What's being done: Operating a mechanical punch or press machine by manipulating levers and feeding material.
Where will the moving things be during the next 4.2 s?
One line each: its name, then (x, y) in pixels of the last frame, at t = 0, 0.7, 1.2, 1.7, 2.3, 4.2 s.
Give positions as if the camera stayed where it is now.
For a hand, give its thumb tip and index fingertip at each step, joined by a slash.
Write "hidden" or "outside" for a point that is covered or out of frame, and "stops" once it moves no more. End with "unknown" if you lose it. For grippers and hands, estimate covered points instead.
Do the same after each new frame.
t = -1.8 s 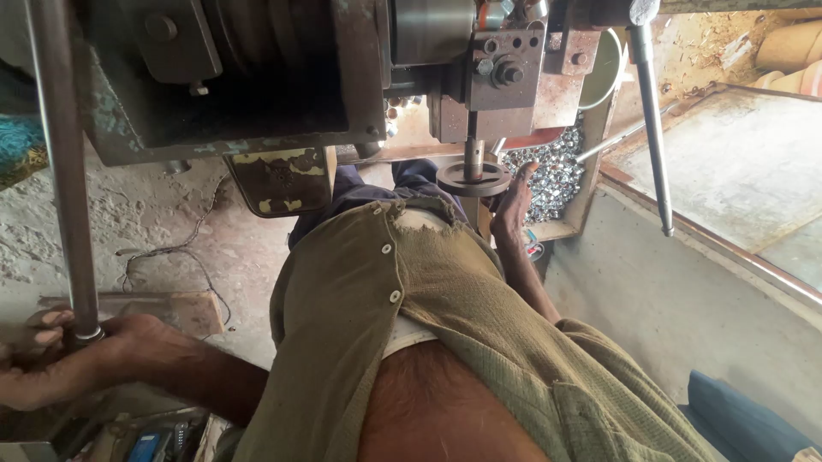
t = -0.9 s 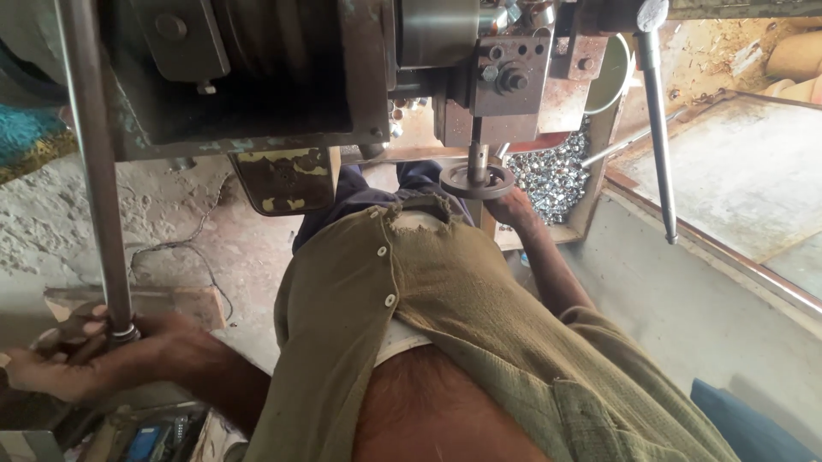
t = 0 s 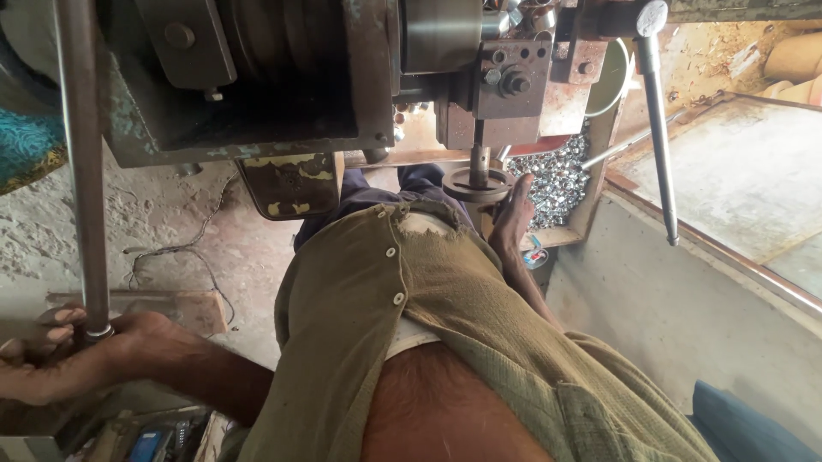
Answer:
left hand: (5, 384)/(29, 340) (39, 393)/(16, 342) (19, 379)/(39, 339) (32, 376)/(18, 335) (18, 383)/(27, 338) (32, 379)/(29, 342)
right hand: (532, 182)/(494, 195) (534, 173)/(499, 197) (497, 204)/(485, 208) (462, 193)/(454, 183) (494, 190)/(477, 206) (460, 190)/(439, 195)

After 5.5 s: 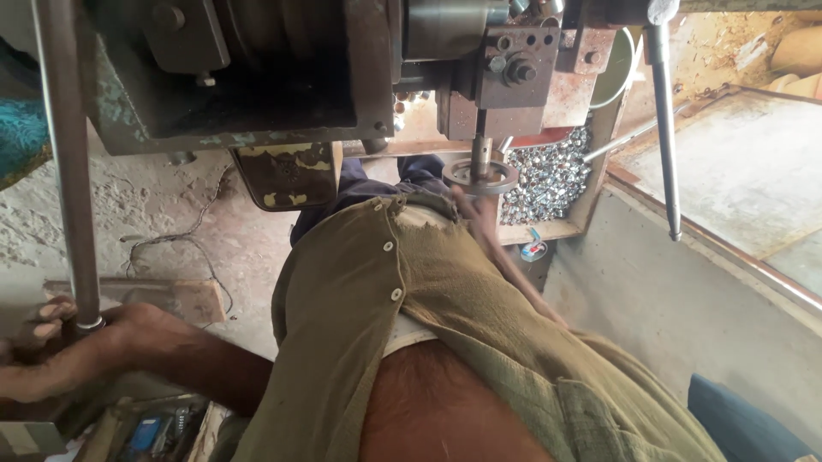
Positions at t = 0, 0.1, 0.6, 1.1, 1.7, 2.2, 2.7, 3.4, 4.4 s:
long steel lever: (71, 162) (61, 164) (70, 157) (109, 153) (108, 152) (68, 150) (66, 151) (69, 157) (94, 171)
left hand: (40, 371)/outside (27, 382)/outside (2, 375)/(20, 330) (93, 307)/(29, 337) (42, 370)/(48, 324) outside/(15, 338) (1, 382)/(15, 343) (49, 343)/(12, 351) (70, 327)/(33, 354)
right hand: (462, 187)/(458, 182) (449, 185)/(445, 175) (472, 187)/(465, 174) (453, 181)/(455, 174) (454, 184)/(455, 172) (491, 198)/(481, 194) (526, 177)/(492, 196) (545, 171)/(507, 196) (459, 188)/(454, 184)

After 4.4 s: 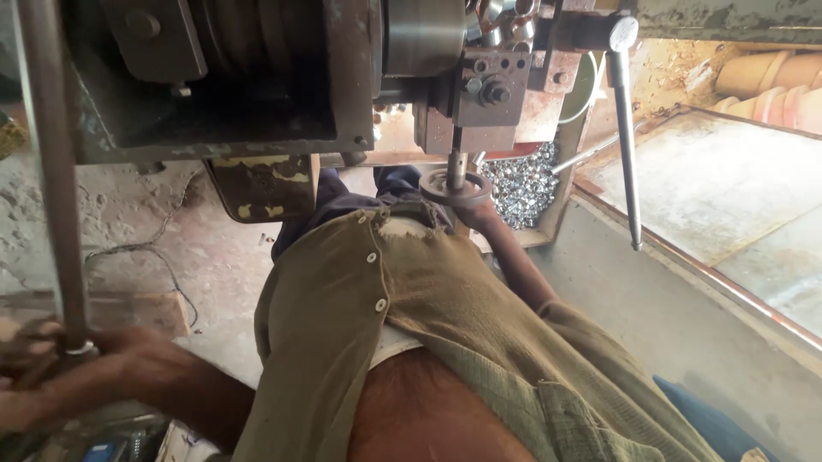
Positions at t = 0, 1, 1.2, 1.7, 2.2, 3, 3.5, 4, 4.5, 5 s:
long steel lever: (59, 173) (28, 165) (24, 168) (12, 173) (26, 176) (29, 181) (31, 184) (21, 181) (17, 181) (55, 187)
left hand: (28, 342)/outside (57, 343)/(32, 357) (41, 346)/(20, 355) (9, 376)/(4, 369) outside/(9, 354) unknown
right hand: (440, 195)/(435, 191) (505, 181)/(470, 196) (512, 175)/(471, 189) (509, 175)/(476, 203) (469, 201)/(456, 201) (463, 189)/(457, 184) (507, 183)/(470, 196) (516, 179)/(475, 194) (438, 193)/(433, 189) (441, 198)/(435, 194)

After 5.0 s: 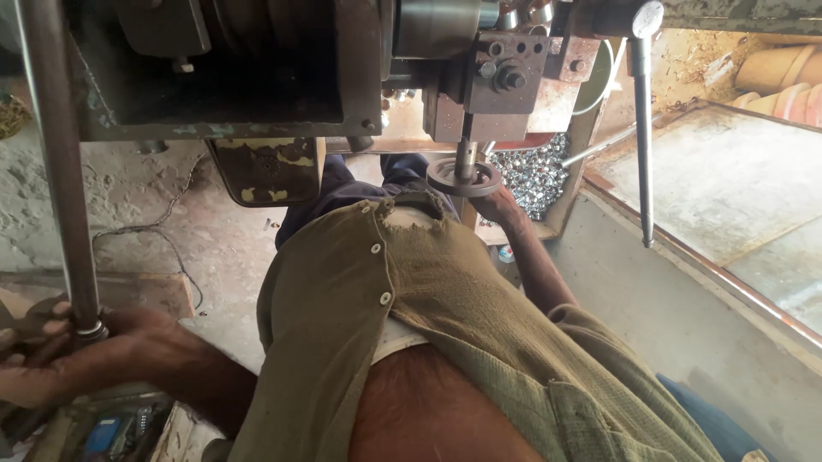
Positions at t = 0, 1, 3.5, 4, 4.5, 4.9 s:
long steel lever: (63, 164) (32, 157) hidden hidden hidden (52, 160)
left hand: (15, 382)/(29, 341) (31, 316)/outside unknown
right hand: (452, 186)/(446, 182) (523, 175)/(484, 187) (521, 173)/(482, 187) (528, 171)/(484, 181) (444, 186)/(437, 175) (455, 195)/(448, 195)

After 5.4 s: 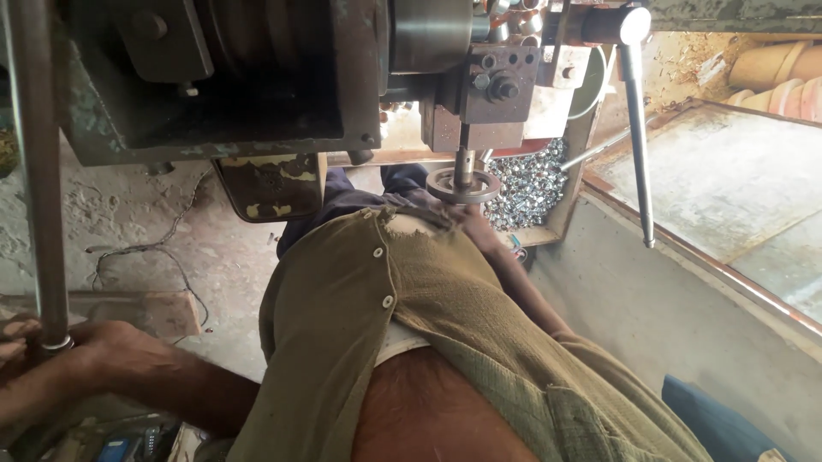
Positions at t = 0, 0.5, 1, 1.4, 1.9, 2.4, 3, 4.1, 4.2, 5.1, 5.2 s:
long steel lever: (41, 172) (33, 177) (28, 181) (28, 181) (48, 179) (45, 176) (50, 174) (64, 171) (61, 170) (48, 163) (53, 163)
left hand: (4, 386)/(11, 359) outside/(10, 362) (16, 344)/outside (16, 349)/outside (30, 347)/outside (36, 346)/outside (34, 352)/outside (45, 350)/outside (29, 369)/outside (14, 355)/outside (20, 365)/outside
right hand: (452, 211)/(448, 200) (476, 201)/(458, 214) (518, 181)/(483, 206) (512, 179)/(482, 201) (478, 204)/(466, 209) (451, 196)/(442, 188) (474, 199)/(455, 202) (478, 188)/(465, 204) (441, 194)/(438, 198) (443, 219)/(447, 189) (461, 212)/(461, 197)

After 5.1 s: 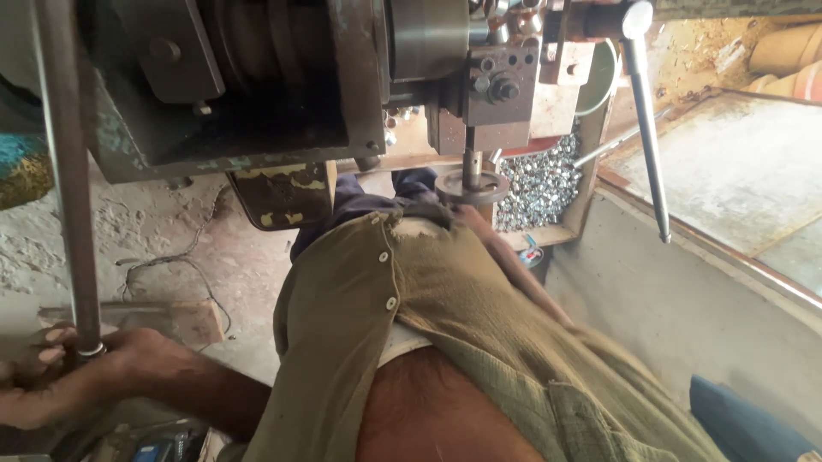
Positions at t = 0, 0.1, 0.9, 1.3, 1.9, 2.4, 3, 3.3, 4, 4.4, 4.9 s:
left hand: (42, 355)/(9, 375) (47, 364)/(10, 376) (27, 389)/(20, 358) (9, 407)/(34, 363) (10, 397)/(31, 361) (73, 340)/(10, 382) (40, 376)/(36, 353) (4, 403)/(34, 363) (66, 347)/(20, 363) (22, 387)/(30, 351) (28, 378)/(31, 358)
right hand: (453, 220)/(457, 190) (470, 212)/(470, 198) (535, 181)/(502, 204) (538, 176)/(506, 202) (491, 209)/(479, 214) (457, 197)/(450, 193) (478, 205)/(467, 201) (533, 178)/(497, 201) (477, 193)/(463, 208) (486, 215)/(475, 219) (450, 202)/(448, 195)

